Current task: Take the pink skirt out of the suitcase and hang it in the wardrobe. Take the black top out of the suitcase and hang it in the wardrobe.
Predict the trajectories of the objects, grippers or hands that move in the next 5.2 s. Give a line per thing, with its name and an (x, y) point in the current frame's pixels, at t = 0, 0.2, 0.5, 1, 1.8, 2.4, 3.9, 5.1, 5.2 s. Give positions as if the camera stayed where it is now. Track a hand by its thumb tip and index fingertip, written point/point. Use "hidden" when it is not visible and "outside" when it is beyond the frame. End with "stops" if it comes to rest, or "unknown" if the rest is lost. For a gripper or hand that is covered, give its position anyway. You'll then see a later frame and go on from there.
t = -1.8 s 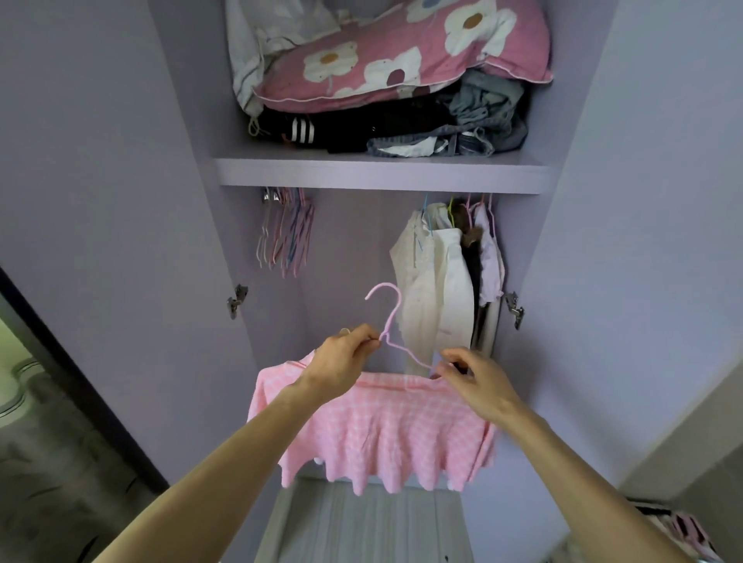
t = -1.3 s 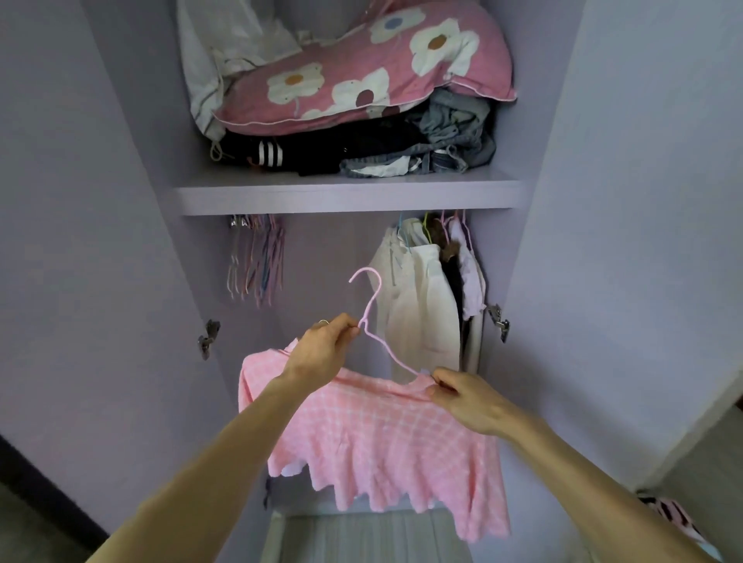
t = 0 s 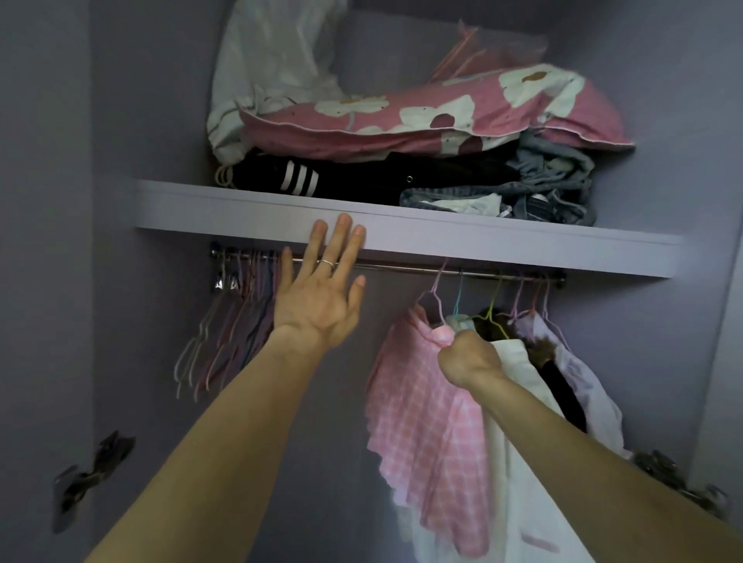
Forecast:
pink plaid skirt: (432, 430) (432, 426) (454, 437) (440, 446) (428, 407) stops
pink hanger: (433, 293) (435, 301) (457, 313) (438, 313) (431, 316) stops
right hand: (449, 349)/(452, 345) (449, 363)/(447, 351) (472, 364)/(476, 355) (455, 367)/(455, 363) unknown

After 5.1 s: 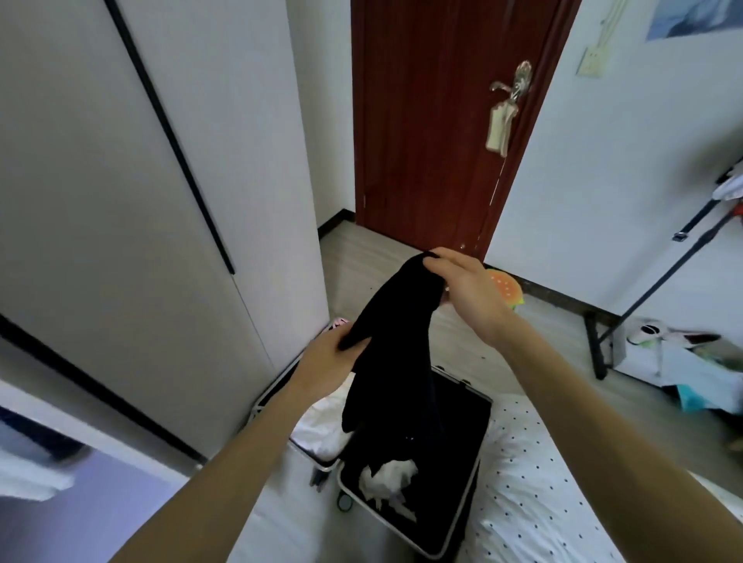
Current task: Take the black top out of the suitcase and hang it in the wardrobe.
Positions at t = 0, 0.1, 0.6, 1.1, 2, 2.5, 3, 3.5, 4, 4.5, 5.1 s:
black long-sleeved top: (395, 348) (372, 368) outside outside outside outside outside outside outside hidden hidden
left hand: (372, 335)/(367, 346) (330, 353)/(325, 364) outside outside unknown
right hand: (425, 260)/(422, 274) (422, 271)/(413, 285) (227, 405)/(239, 400) outside outside outside outside unknown

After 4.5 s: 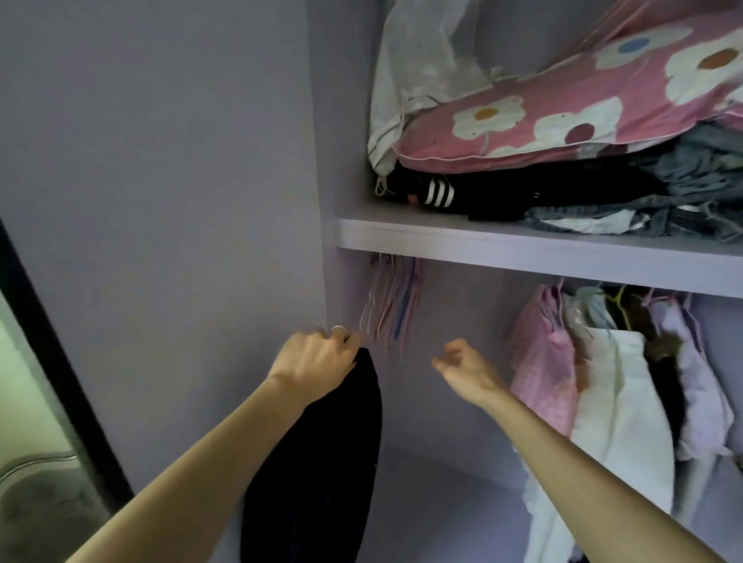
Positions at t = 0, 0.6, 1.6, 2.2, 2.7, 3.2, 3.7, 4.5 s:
black long-sleeved top: (316, 464) (297, 430) (374, 548) outside outside outside outside outside
light pink hanger: hidden (408, 299) (484, 403) outside outside outside outside (714, 519)
left hand: (350, 366)/(340, 342) (302, 335)/(305, 309) (397, 443)/(397, 442) outside outside (512, 474)/(514, 469) (653, 450)/(626, 460) (514, 347)/(502, 361)
right hand: (434, 358)/(441, 351) (402, 335)/(400, 343) (566, 508)/outside outside outside outside outside (730, 502)/outside

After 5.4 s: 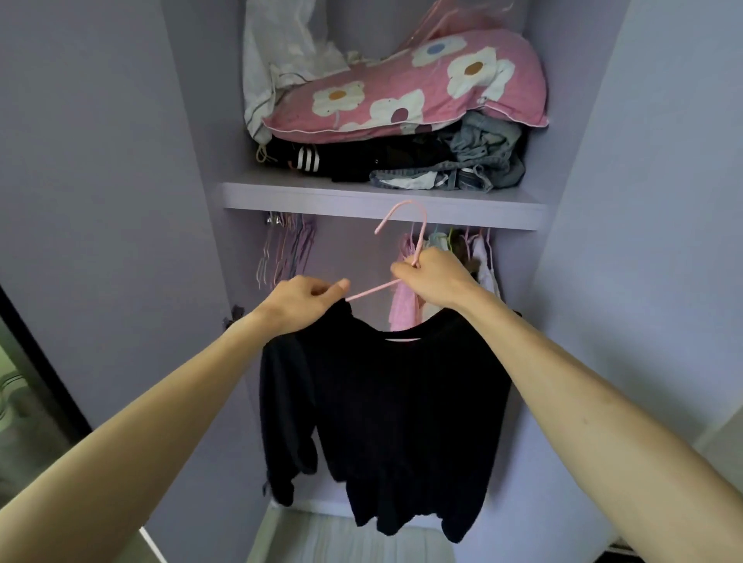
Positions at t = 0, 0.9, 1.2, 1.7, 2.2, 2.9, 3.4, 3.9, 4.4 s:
black long-sleeved top: (389, 412) (362, 436) (360, 428) (358, 427) (371, 438) (369, 348) (368, 315) (369, 313) (364, 304)
light pink hanger: (404, 284) (377, 324) (363, 327) (365, 328) (372, 321) (356, 264) (376, 252) (381, 250) (369, 229)
left hand: (347, 280)/(335, 305) (379, 317)/(364, 323) (366, 313)/(346, 320) (373, 308)/(365, 320) (375, 307)/(372, 315) (330, 233)/(330, 193) (331, 230)/(326, 201) (334, 231)/(325, 202) (326, 244)/(330, 201)
right hand: (398, 267)/(421, 285) (437, 338)/(444, 366) (462, 325)/(471, 358) (436, 329)/(458, 355) (432, 355)/(443, 372) (389, 299)/(381, 299) (387, 274)/(388, 270) (391, 273)/(401, 268) (387, 278)/(388, 279)

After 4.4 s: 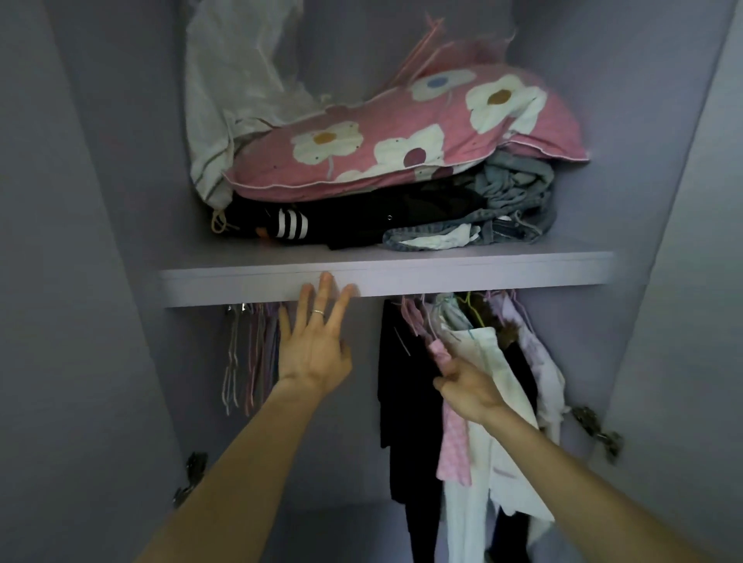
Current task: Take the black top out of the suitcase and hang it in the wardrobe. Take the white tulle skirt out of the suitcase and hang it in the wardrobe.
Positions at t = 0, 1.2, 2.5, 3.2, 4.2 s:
left hand: (341, 341)/(342, 278) outside outside outside outside

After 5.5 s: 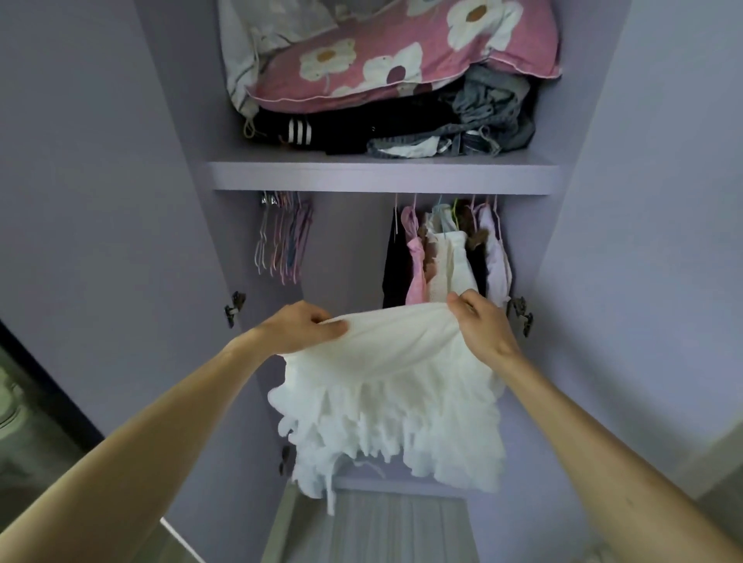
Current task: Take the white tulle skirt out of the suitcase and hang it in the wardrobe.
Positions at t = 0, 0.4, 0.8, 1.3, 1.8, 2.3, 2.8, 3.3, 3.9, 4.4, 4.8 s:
white tulle skirt: (392, 395) (375, 394) (390, 403) (378, 396) (362, 416) (336, 414) (229, 331) (207, 334) (204, 339) (273, 405) (346, 506)
pink hanger with hooks: hidden hidden hidden hidden hidden hidden hidden (290, 239) (317, 230) (324, 282) (354, 348)
left hand: (346, 324)/(313, 338) (332, 349)/(329, 343) (301, 342)/(311, 340) (303, 358)/(312, 358) (318, 311)/(313, 325) (344, 340)/(329, 343) (224, 297)/(228, 270) (190, 270)/(186, 241) (173, 271)/(173, 263) (272, 337)/(282, 349) (337, 392)/(343, 405)
right hand: (451, 292)/(467, 319) (462, 295)/(461, 313) (428, 341)/(460, 328) (495, 365)/(472, 358) (427, 356)/(436, 359) (355, 318)/(368, 333) (308, 262)/(318, 268) (285, 272)/(297, 267) (323, 246)/(327, 258) (373, 336)/(384, 357) (402, 444)/(413, 478)

